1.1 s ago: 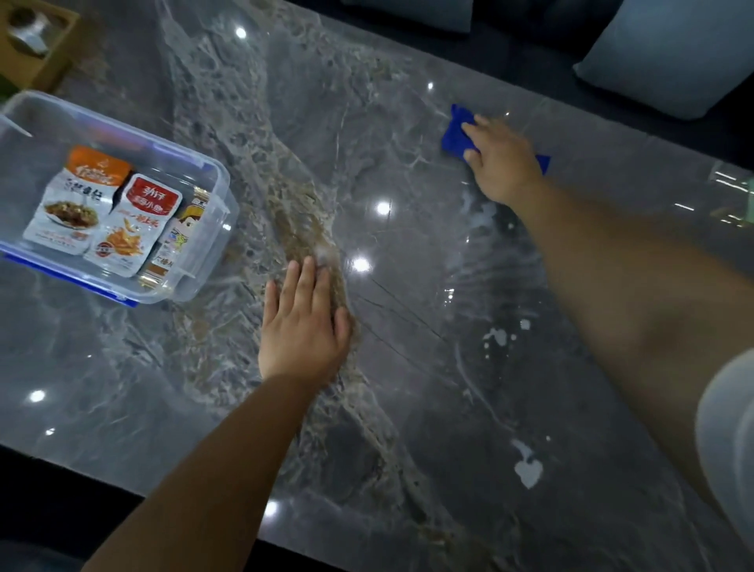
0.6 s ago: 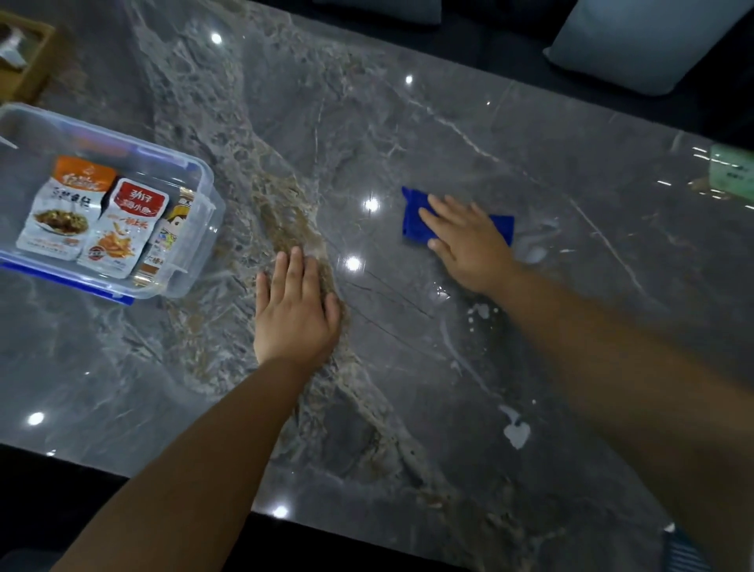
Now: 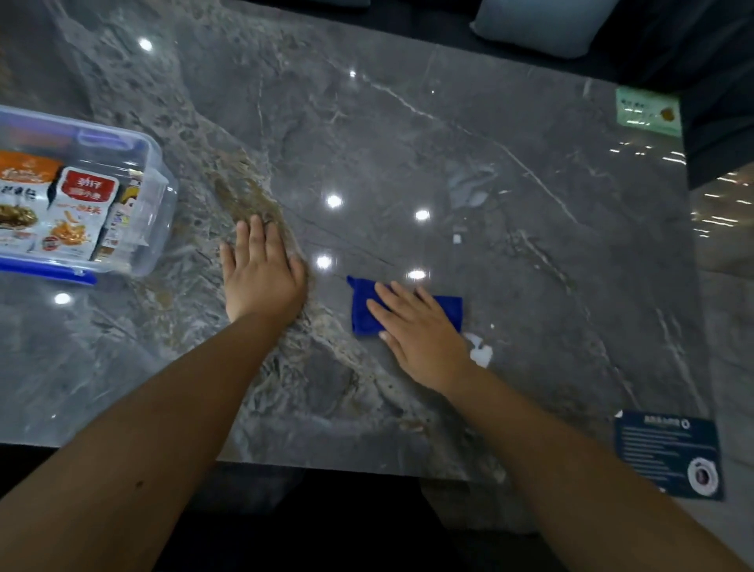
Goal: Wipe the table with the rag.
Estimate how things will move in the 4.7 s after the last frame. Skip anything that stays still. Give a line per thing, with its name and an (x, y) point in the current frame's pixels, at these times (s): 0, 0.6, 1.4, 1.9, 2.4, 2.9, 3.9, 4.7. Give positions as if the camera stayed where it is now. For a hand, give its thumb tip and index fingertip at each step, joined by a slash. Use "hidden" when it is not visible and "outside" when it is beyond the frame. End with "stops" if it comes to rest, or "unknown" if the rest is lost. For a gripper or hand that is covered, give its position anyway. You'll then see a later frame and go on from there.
blue folded rag: (406, 310) (405, 397) (501, 123) (474, 154) (479, 290) (475, 382) (542, 407) (347, 388)
left hand: (290, 254)/(266, 225) (309, 257)/(285, 223) (357, 269)/(335, 236) (357, 268)/(335, 235) (359, 269)/(337, 234) (358, 271)/(337, 236) (174, 366)/(157, 331) (116, 363)/(113, 324)
right hand: (384, 330)/(373, 301) (381, 413)/(367, 384) (504, 105)/(491, 104) (456, 169)/(448, 143) (458, 310)/(449, 283) (450, 400)/(442, 367) (545, 411)/(555, 388) (314, 390)/(342, 354)

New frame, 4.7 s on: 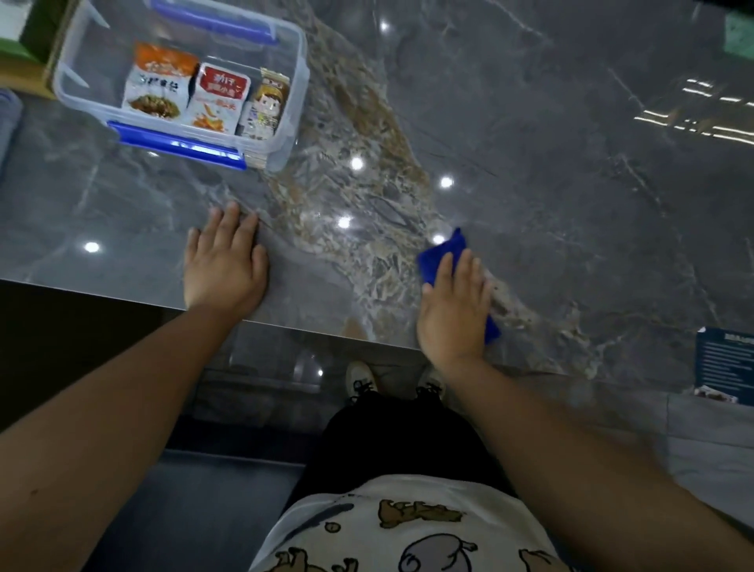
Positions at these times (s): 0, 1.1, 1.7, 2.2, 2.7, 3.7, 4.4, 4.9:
blue folded rag: (457, 287) (333, 278) (373, 117) (320, 294) (389, 317) (653, 337) (730, 240) (675, 276)
left hand: (260, 246)/(250, 215) (186, 274)/(167, 250) (209, 265)/(180, 237) (209, 263)/(181, 236) (270, 239)/(275, 232) (637, 319)/(625, 297) (701, 233)/(696, 224) (631, 303)/(640, 283)
right hand: (427, 286)/(451, 257) (330, 253)/(319, 255) (353, 115)/(355, 93) (306, 321)/(287, 296) (385, 283)/(366, 284) (670, 338)/(655, 326) outside (704, 321)/(695, 305)

